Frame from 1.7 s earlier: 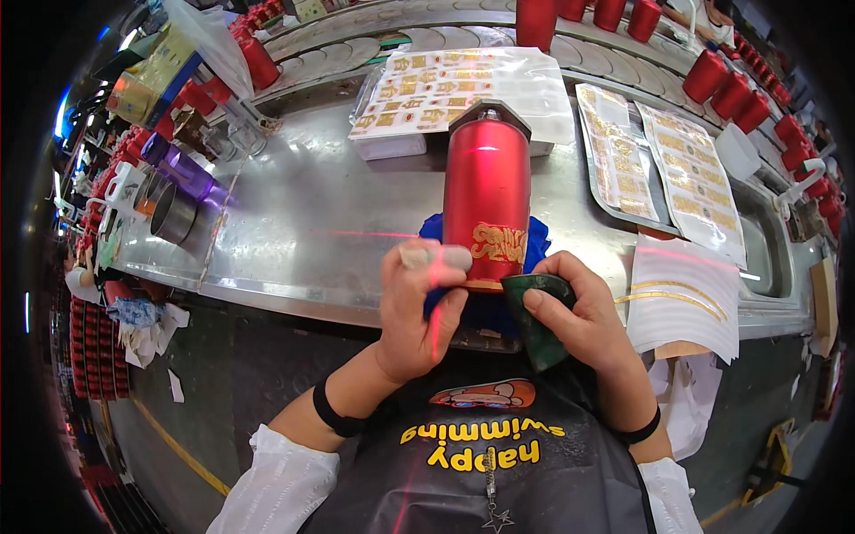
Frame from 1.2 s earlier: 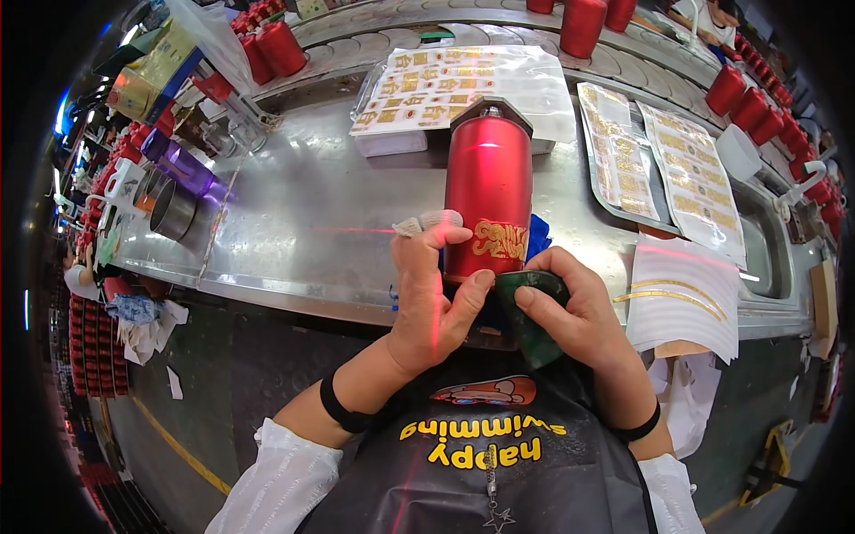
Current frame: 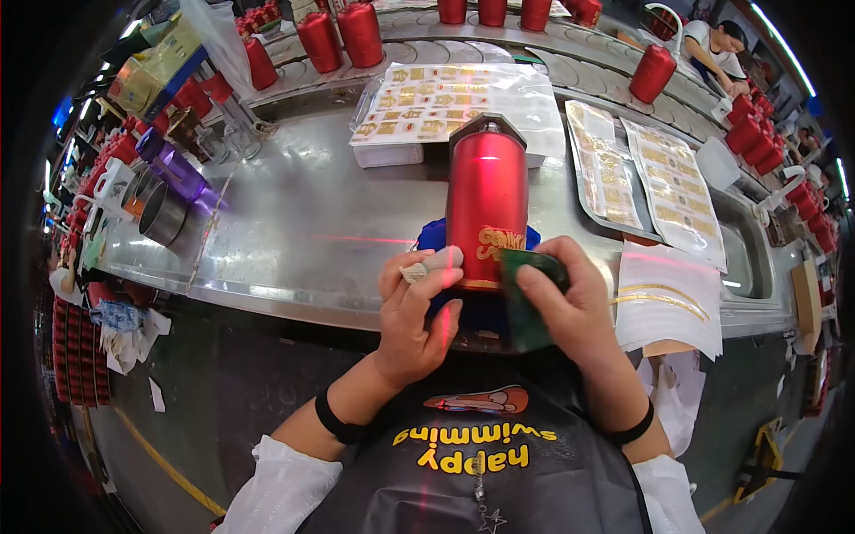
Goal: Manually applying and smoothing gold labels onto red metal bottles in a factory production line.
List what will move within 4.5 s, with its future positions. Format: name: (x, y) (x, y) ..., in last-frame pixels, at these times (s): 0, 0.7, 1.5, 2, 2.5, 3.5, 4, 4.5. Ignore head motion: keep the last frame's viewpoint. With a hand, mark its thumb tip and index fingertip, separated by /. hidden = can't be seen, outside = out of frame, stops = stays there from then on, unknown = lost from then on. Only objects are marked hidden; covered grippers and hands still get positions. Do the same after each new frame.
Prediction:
red metal bottle: (486, 207) (500, 194) (503, 200) (494, 201) (498, 197) (500, 212) stops
green squeegee: (529, 294) (542, 283) (549, 272) (551, 263) (553, 249) (559, 281) (568, 298) hidden
left hand: (455, 304)/(459, 270) (511, 290)/(501, 227) (508, 273)/(477, 203) (515, 268)/(473, 199) (519, 265)/(462, 193) (505, 295)/(456, 216) (513, 295)/(468, 202) (503, 299)/(458, 208)
right hand: (520, 276)/(530, 265) (541, 263)/(551, 261) (546, 245)/(544, 241) (550, 239)/(549, 232) (549, 240)/(547, 229) (549, 263)/(558, 255) (561, 310)/(564, 283) (665, 176)/(652, 170)

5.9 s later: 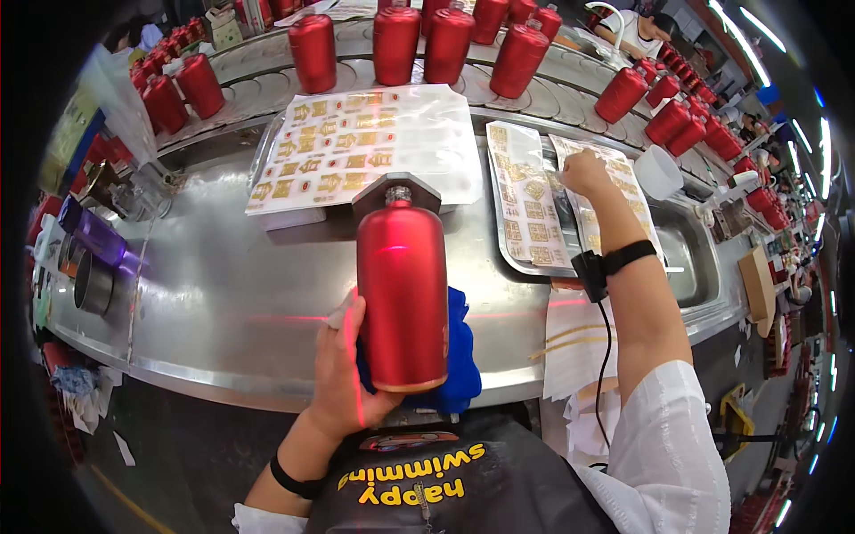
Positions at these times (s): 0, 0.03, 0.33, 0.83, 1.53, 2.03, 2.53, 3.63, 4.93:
red metal bottle: (402, 294) (402, 294) (406, 302) (415, 282) (404, 296) stops
green squeegee: hidden hidden hidden hidden hidden (464, 249) (468, 251) (460, 253) (423, 358)
gold label with square seal: hidden hidden (484, 207) (442, 328) (419, 285) (415, 278) stops
left hand: (424, 382)/(362, 300) (424, 383)/(362, 298) (418, 344)/(409, 299) (419, 337)/(418, 316) (400, 353)/(350, 271) (406, 268)/(364, 218) (398, 255)/(374, 217) (399, 269)/(371, 214) (350, 300)/(347, 248)
right hand: (562, 175)/(567, 170) (562, 174)/(566, 169) (520, 228)/(530, 228) (473, 322)/(472, 301) (422, 262)/(435, 251) (425, 254)/(436, 248) (431, 256)/(448, 237) (424, 264)/(446, 232) (410, 360)/(403, 349)

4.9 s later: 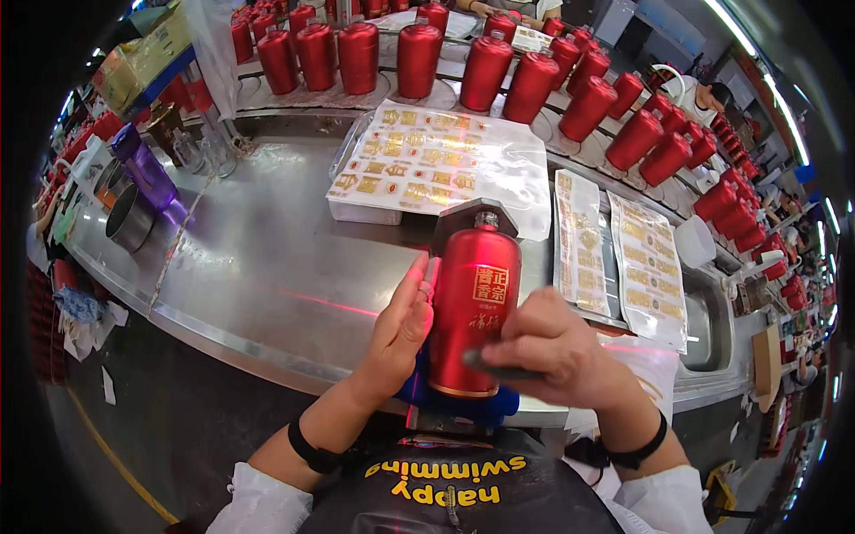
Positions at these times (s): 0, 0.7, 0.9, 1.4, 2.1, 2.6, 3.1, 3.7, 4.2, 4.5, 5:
red metal bottle: (474, 310) (473, 310) (471, 313) (430, 356) (234, 533) outside outside hidden hidden hidden hidden
red metal bottle: hidden hidden hidden hidden hidden hidden (630, 112) (493, 328) (473, 309) stops
green squeegee: (497, 364) (623, 220) (595, 145) hidden hidden hidden hidden (568, 312) (527, 297) hidden hidden
left hand: (425, 303)/(424, 256) (467, 247)/(476, 219) (464, 215)/(486, 233) (434, 305)/(410, 279) outside outside outside (439, 415)/(432, 341) (466, 392)/(437, 306) (462, 391)/(431, 302) (337, 195)/(333, 200)
right hand: (483, 365)/(483, 354) (617, 214)/(610, 195) (592, 119)/(580, 103) (455, 187)/(450, 174) (436, 269)/(435, 249) (496, 191)/(497, 170) (660, 61)/(660, 47) (570, 212)/(541, 216) (524, 215)/(487, 231) (536, 192)/(521, 183) (496, 185)/(483, 178)

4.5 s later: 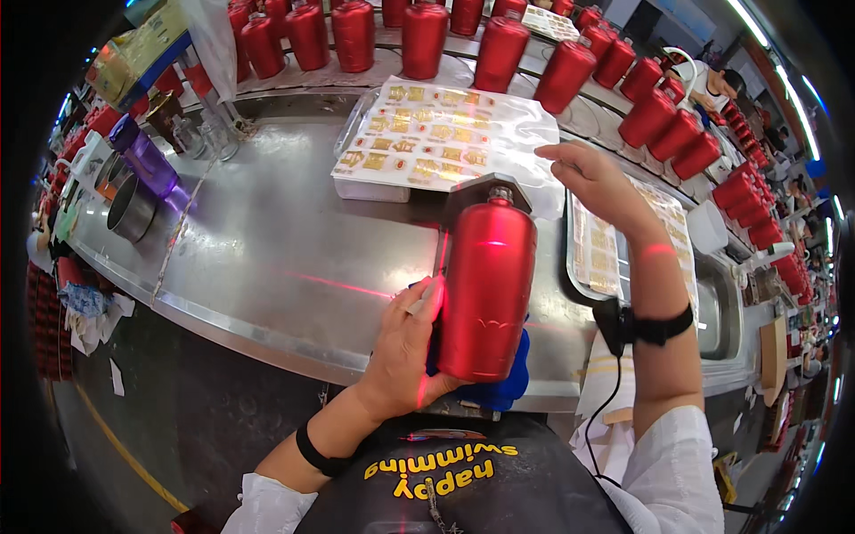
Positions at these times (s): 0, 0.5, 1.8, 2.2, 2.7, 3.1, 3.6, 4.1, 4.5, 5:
green squeegee: hidden hidden (645, 184) hidden hidden hidden (545, 236) (542, 233) stops
gold label with two large characters: hidden (469, 162) (604, 155) (616, 207) (616, 253) (519, 289) (496, 279) stops
left hand: (474, 376)/(442, 284) (342, 173)/(339, 178) (454, 174)/(464, 166) (467, 384)/(443, 282) (472, 374)/(440, 280) (474, 382)/(444, 273) (503, 304)/(446, 216) (498, 300)/(452, 216) stops
right hand: (551, 170)/(535, 161) (508, 162)/(494, 155) (622, 143)/(620, 153) (619, 191)/(623, 188) (645, 233)/(662, 235) (544, 252)/(564, 250) (507, 237)/(520, 230) (503, 231)/(520, 231) stops

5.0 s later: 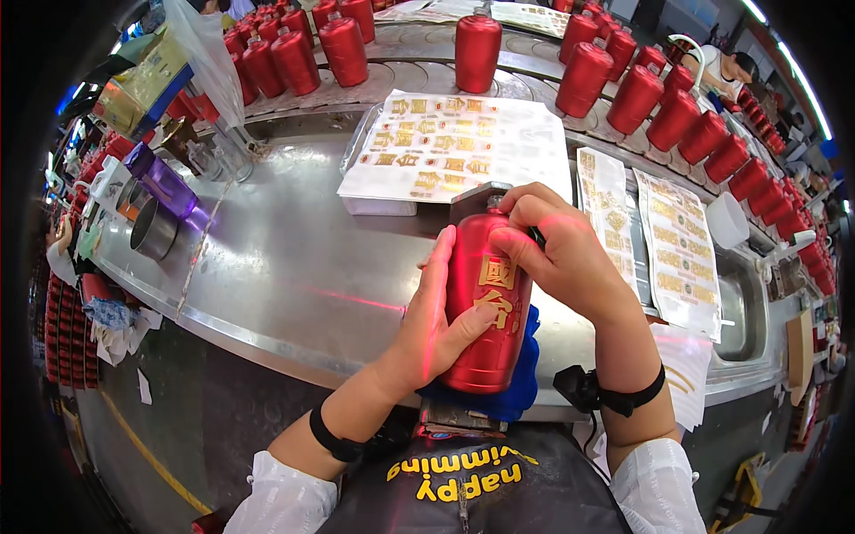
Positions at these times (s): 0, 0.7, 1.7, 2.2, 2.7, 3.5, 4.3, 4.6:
green squeegee: (536, 238) (535, 237) (547, 285) (544, 285) (544, 282) (543, 276) (538, 297) (538, 299)
left hand: (494, 306)/(450, 230) (489, 300)/(453, 229) (494, 255)/(480, 209) (493, 232)/(488, 217) (498, 247)/(486, 219) (489, 222)/(494, 215) (485, 310)/(446, 228) (505, 325)/(513, 236)
right hand: (496, 239)/(517, 235) (495, 237)/(517, 236) (518, 288)/(536, 240) (515, 284)/(535, 240) (510, 277)/(532, 241) (514, 269)/(531, 238) (506, 311)/(537, 240) (500, 317)/(538, 240)

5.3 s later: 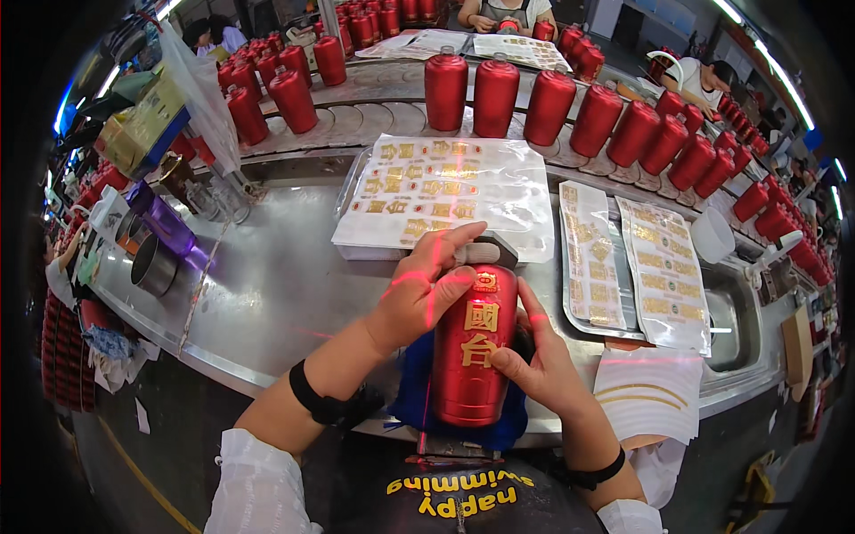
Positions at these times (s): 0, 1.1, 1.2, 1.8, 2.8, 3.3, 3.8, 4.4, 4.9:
green squeegee: (522, 340) (521, 343) (544, 321) (496, 391) hidden hidden hidden hidden (575, 373)
gold label with two large characters: (480, 328) (481, 316) (481, 317) (478, 320) (456, 321) (460, 316) (462, 330) (478, 325) (478, 325)
gold band label with green emblem: hidden hidden hidden hidden hidden hidden (648, 231) (610, 220) (483, 389)
left hand: (472, 275)/(478, 228) (472, 418)/(438, 329) (474, 416)/(437, 331) (475, 432)/(440, 336) (446, 429)/(459, 386) (442, 420)/(452, 370) (440, 427)/(448, 383) (450, 315)/(436, 233) (437, 391)/(433, 392)
right hand: (492, 361)/(522, 286) (512, 330)/(519, 316) (546, 308)/(550, 305) (503, 419)/(501, 399) (692, 307)/(696, 322) (683, 234)/(692, 234) (643, 231)/(646, 227) (628, 206)/(639, 200) (551, 391)/(558, 391)

